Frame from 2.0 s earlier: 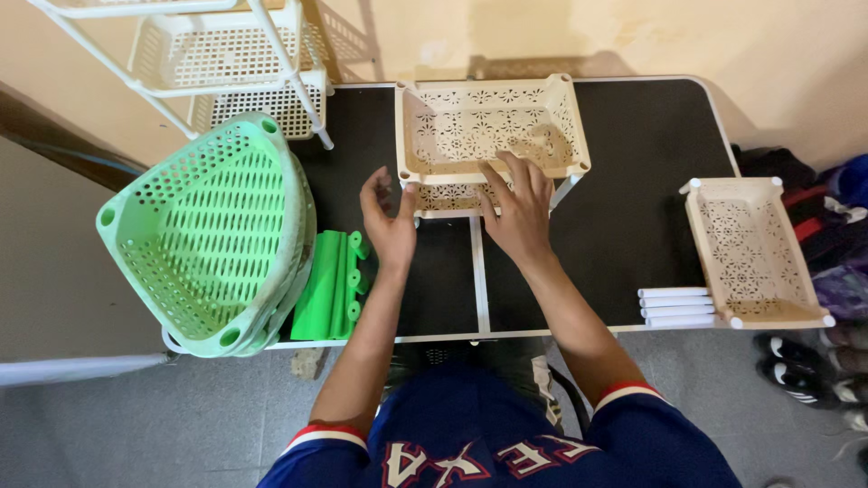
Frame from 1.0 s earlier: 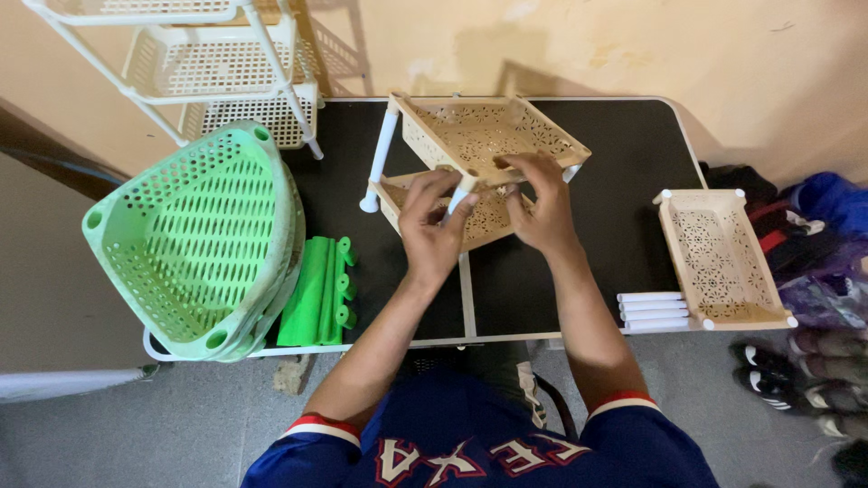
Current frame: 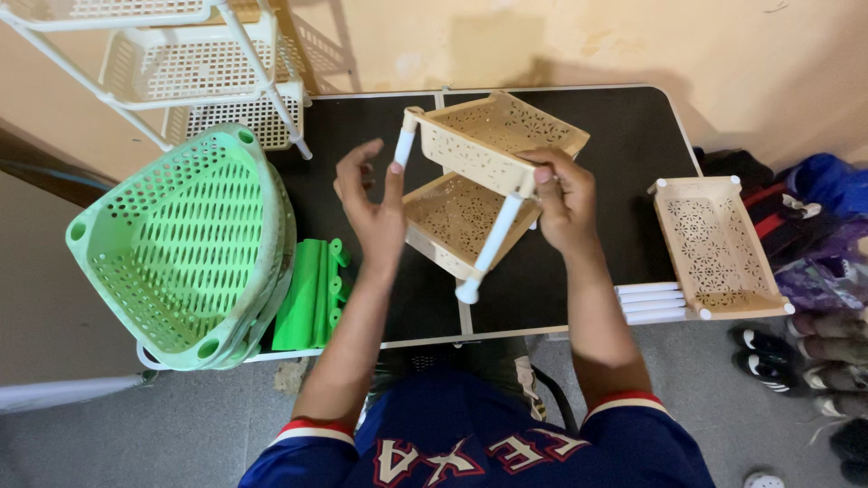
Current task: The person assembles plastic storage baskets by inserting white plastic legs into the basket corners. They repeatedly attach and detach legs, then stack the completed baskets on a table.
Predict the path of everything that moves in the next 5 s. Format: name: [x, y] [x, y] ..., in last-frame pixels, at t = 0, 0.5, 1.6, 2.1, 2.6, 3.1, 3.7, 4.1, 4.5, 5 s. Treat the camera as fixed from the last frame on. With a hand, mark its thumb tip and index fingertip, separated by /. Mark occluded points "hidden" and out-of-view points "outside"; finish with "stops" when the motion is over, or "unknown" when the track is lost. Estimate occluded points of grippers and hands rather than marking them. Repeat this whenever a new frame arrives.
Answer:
beige perforated basket tray: [499, 141] [499, 146] [481, 131] [481, 134] [450, 127] [474, 113] [470, 120] [479, 119] [448, 98] [446, 130]
beige basket with white legs and feet: [468, 220] [479, 235] [453, 212] [456, 219] [466, 212] [485, 195] [481, 204] [477, 209] [457, 189] [433, 215]
white plastic leg tube: hidden hidden hidden hidden hidden hidden hidden [398, 164] [333, 139] [348, 160]
white plastic leg tube: hidden hidden [388, 125] [388, 134] [376, 165] [385, 144] [371, 177] [367, 180] [399, 184] [441, 202]
left hand: [396, 166]/[379, 147] [434, 179]/[427, 150] [467, 211]/[459, 178] [464, 213]/[459, 177] [441, 200]/[417, 160] [454, 197]/[435, 154] [361, 166]/[346, 145] [362, 160]/[358, 140] [407, 184]/[385, 153] [451, 204]/[439, 169]
right hand: [538, 167]/[514, 160] [579, 157]/[558, 163] [461, 181]/[469, 168] [464, 176]/[467, 168] [470, 190]/[477, 167] [475, 213]/[477, 184] [539, 199]/[547, 176] [584, 184]/[589, 162] [576, 171]/[619, 133] [457, 174]/[447, 150]

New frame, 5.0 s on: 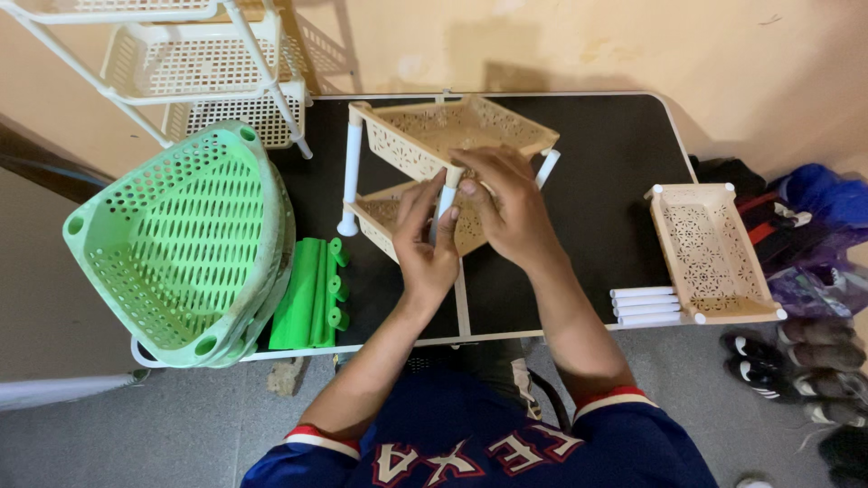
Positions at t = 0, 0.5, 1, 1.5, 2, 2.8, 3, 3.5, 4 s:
beige perforated basket tray: [452, 136] [454, 140] [456, 144] [459, 144] [455, 145] [472, 139] [476, 143] [469, 141] [467, 136]
beige basket with white legs and feet: [437, 220] [432, 222] [430, 222] [428, 223] [431, 229] [476, 215] [474, 230] [468, 228] [455, 221]
white plastic leg tube: [353, 163] [357, 167] [356, 162] [358, 159] [355, 172] [387, 174] [400, 200] [411, 204] [437, 201]
white plastic leg tube: [445, 206] [453, 202] [448, 199] [448, 198] [444, 204] [490, 215] [511, 212] [538, 196] [547, 208]
left hand: [454, 209]/[443, 174] [449, 219]/[445, 177] [435, 227]/[438, 176] [437, 226]/[439, 178] [437, 220]/[430, 172] [439, 216]/[444, 181] [394, 182]/[367, 161] [411, 183]/[405, 167] [446, 202]/[436, 179]
right hand: [462, 179]/[452, 155] [462, 176]/[450, 157] [457, 176]/[446, 158] [454, 173]/[444, 160] [447, 167]/[438, 154] [486, 215]/[480, 208] [510, 214]/[496, 207] [534, 196]/[524, 191] [450, 189]/[449, 168]

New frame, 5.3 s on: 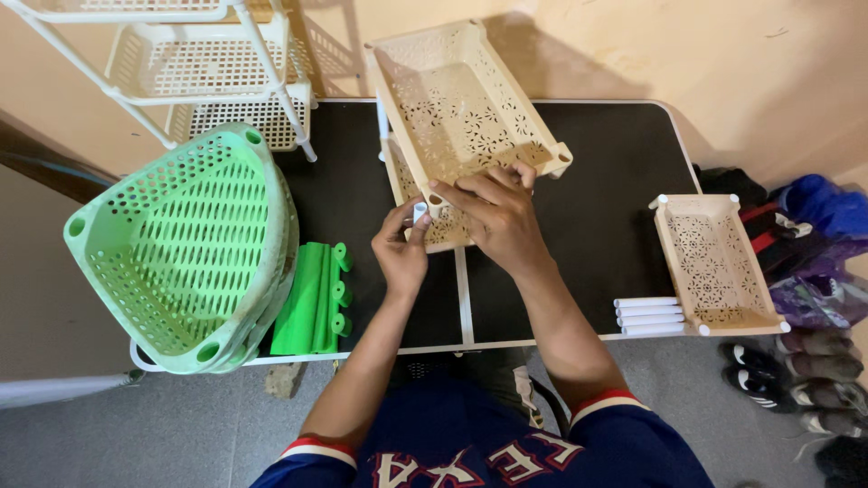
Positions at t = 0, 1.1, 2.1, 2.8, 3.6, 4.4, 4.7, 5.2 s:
beige perforated basket tray: [464, 115] [419, 147] [610, 195] [733, 276] [730, 258] stops
beige basket with white legs and feet: [434, 217] hidden [426, 160] stops
white plastic leg tube: [419, 214] hidden [397, 208] stops
left hand: [429, 216]/[421, 198] [389, 186]/[369, 139] [596, 220]/[589, 173] [704, 281]/[708, 270] [699, 293]/[712, 248] [702, 296]/[719, 250] [701, 293]/[717, 249] [688, 283]/[688, 249]
right hand: [463, 199]/[433, 183] [453, 263]/[451, 226] [703, 251]/[732, 222] [844, 331]/[860, 317] [818, 288]/[829, 278] [822, 293]/[834, 280] [815, 295]/[828, 283] [813, 294]/[829, 284]

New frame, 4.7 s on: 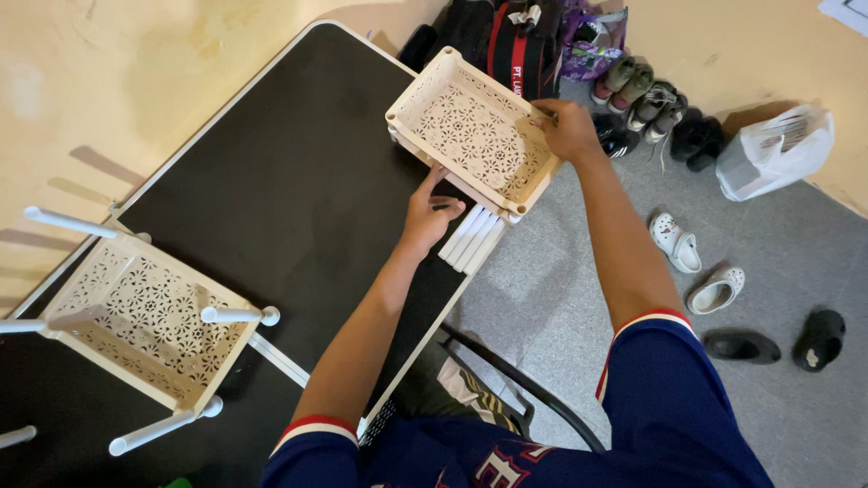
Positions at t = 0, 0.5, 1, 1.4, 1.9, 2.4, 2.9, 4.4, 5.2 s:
beige basket with white legs and feet: [152, 320] [152, 320] [152, 320] [152, 320] [152, 320] [152, 320] [154, 329] [37, 366] [27, 405]
white plastic leg tube: [149, 432] [149, 432] [149, 432] [149, 432] [149, 432] [149, 432] [140, 441] [169, 477] outside
white plastic leg tube: [231, 314] [231, 314] [231, 314] [231, 314] [231, 314] [231, 314] [220, 318] [179, 483] outside
left hand: [463, 207]/[440, 159] [452, 202]/[429, 169] [419, 216]/[404, 188] [360, 254]/[360, 258] [186, 411]/[199, 409] outside [180, 451]/[141, 451] outside outside
right hand: [535, 121]/[534, 102] [534, 122]/[537, 100] [528, 165]/[532, 143] [471, 235]/[470, 214] [268, 339]/[261, 328] [216, 385]/[191, 347] [214, 360]/[203, 353] outside/[153, 487] outside

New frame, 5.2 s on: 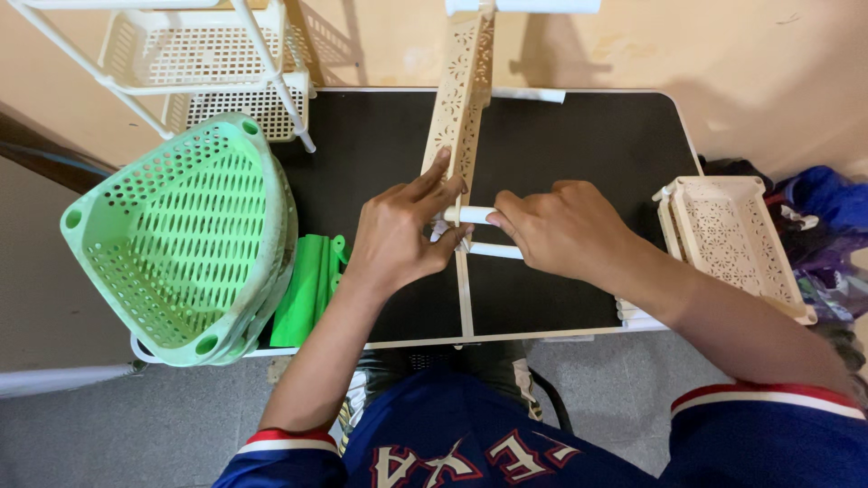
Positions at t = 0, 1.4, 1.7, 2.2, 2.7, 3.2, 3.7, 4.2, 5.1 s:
beige basket with white legs and feet: [461, 115] [446, 133] [445, 148] [442, 162] [449, 165] stops
white plastic leg tube: [491, 217] [534, 155] [564, 161] [554, 178] [531, 191] [487, 200] [538, 203] [639, 258] [649, 282]
white plastic leg tube: [496, 251] [531, 202] [523, 199] [505, 200] [506, 210] [511, 207] stops
left hand: [464, 231]/[463, 182] [429, 193]/[405, 168] [431, 210]/[409, 193] [423, 215]/[405, 202] [434, 227]/[414, 209] [435, 204]/[434, 194] [539, 222]/[544, 197] [635, 263]/[648, 249] [638, 281]/[656, 267]
right hand: [490, 219]/[516, 217] [539, 164]/[551, 143] [562, 169]/[574, 151] [546, 189]/[561, 174] [524, 193]/[533, 178] [490, 199]/[517, 161] [552, 204]/[592, 169] [668, 270]/[713, 251] [655, 294]/[662, 268]

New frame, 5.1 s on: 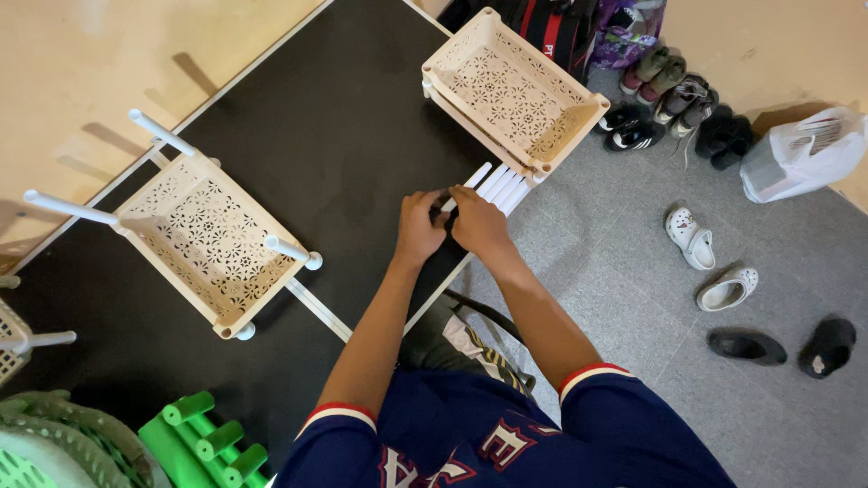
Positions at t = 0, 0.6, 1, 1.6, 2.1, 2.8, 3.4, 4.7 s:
beige basket with white legs and feet: [210, 243] [210, 243] [210, 243] [210, 243] [210, 243] [195, 248] [169, 218] [168, 210]
white plastic leg tube: [286, 248] [286, 248] [286, 248] [286, 248] [286, 248] [258, 273] [239, 276] [247, 300]
left hand: [444, 216]/[446, 193] [448, 209]/[449, 197] [446, 207]/[447, 195] [361, 239]/[359, 229] [244, 338]/[238, 330] [236, 349]/[206, 347] [176, 355]/[85, 354] [180, 382]/[123, 366]
right hand: [463, 217]/[453, 188] [470, 215]/[462, 183] [472, 210]/[462, 178] [367, 228]/[359, 216] [262, 330]/[253, 325] [220, 299]/[219, 293] [193, 310]/[192, 308] [213, 367]/[236, 334]

